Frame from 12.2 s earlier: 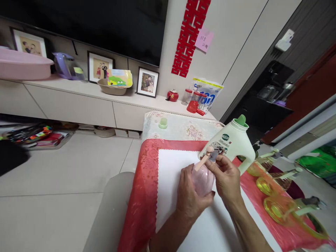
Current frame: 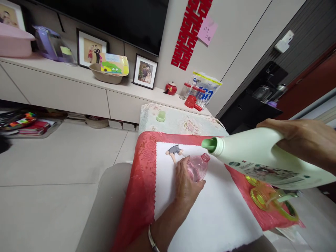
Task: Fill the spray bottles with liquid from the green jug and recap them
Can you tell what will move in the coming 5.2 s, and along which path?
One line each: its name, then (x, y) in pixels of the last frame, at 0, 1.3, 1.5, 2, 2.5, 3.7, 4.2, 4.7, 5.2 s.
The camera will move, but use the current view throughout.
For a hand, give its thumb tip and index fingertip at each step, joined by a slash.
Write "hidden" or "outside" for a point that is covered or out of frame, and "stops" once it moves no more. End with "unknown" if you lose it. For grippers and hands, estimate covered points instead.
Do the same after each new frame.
pink translucent spray bottle: (197, 169) (200, 175) (201, 176) (195, 172) (200, 175) (202, 177) stops
grey spray head with pink trigger: (174, 150) (174, 150) (174, 150) (175, 150) (234, 137) (224, 164) (221, 165) stops
pale green detergent jug: (268, 158) (214, 136) stops
left hand: (201, 181)/(190, 157) (200, 189)/(194, 164) (203, 190)/(195, 163) (197, 179)/(190, 158) (203, 186)/(195, 163) (207, 190)/(197, 165) stops
right hand: (275, 136)/(265, 129) (224, 144)/(231, 139) (213, 149)/(213, 145) (178, 153)/(177, 150) (230, 142)/(228, 139) (218, 169)/(218, 157) (216, 168)/(213, 159) (216, 170)/(213, 161) (214, 172)/(212, 162)

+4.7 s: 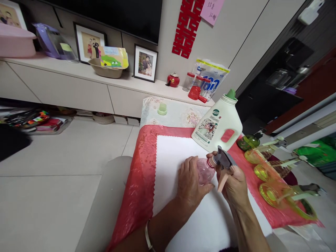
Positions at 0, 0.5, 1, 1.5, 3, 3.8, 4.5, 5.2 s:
pink translucent spray bottle: (205, 172) (206, 172) (206, 172) (207, 172) (206, 173) (206, 174) (210, 175) (212, 177)
left hand: (208, 184)/(200, 159) (209, 182)/(200, 159) (212, 182)/(202, 153) (210, 173)/(215, 158) (208, 175)/(209, 157) (207, 176)/(211, 156) unknown
right hand: (219, 165)/(215, 155) (217, 166)/(215, 156) (214, 168)/(214, 158) (213, 167)/(211, 157) (206, 166)/(212, 162) (211, 167)/(211, 160) (209, 166)/(212, 161) (211, 173)/(215, 161)

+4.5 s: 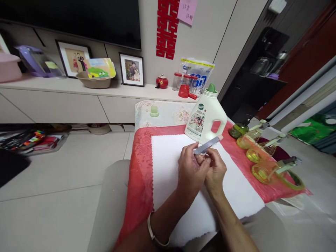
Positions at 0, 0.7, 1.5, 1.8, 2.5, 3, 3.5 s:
grey spray head with pink trigger: (206, 147) (196, 144) (194, 145) (195, 144) (193, 149) (193, 146) (192, 146)
right hand: (198, 156)/(201, 151) (201, 161)/(203, 150) (200, 164)/(203, 150) (197, 165)/(200, 149) (193, 167)/(198, 148) stops

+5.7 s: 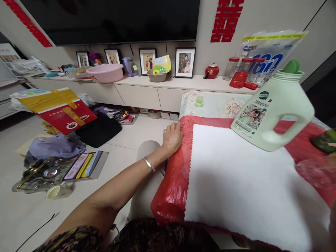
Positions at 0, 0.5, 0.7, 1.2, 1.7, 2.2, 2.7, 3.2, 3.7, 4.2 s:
pale green detergent jug: (273, 111) (273, 111) (273, 111) (273, 111) (273, 115) (273, 121) (277, 118) stops
left hand: (182, 133)/(181, 124) (184, 144)/(186, 132) (197, 148)/(202, 143) (248, 129)/(240, 102) (282, 105)/(277, 85) (275, 120)/(262, 101) (246, 138)/(236, 118) (254, 156)/(292, 139) (243, 156)/(276, 145) (241, 157)/(267, 144)

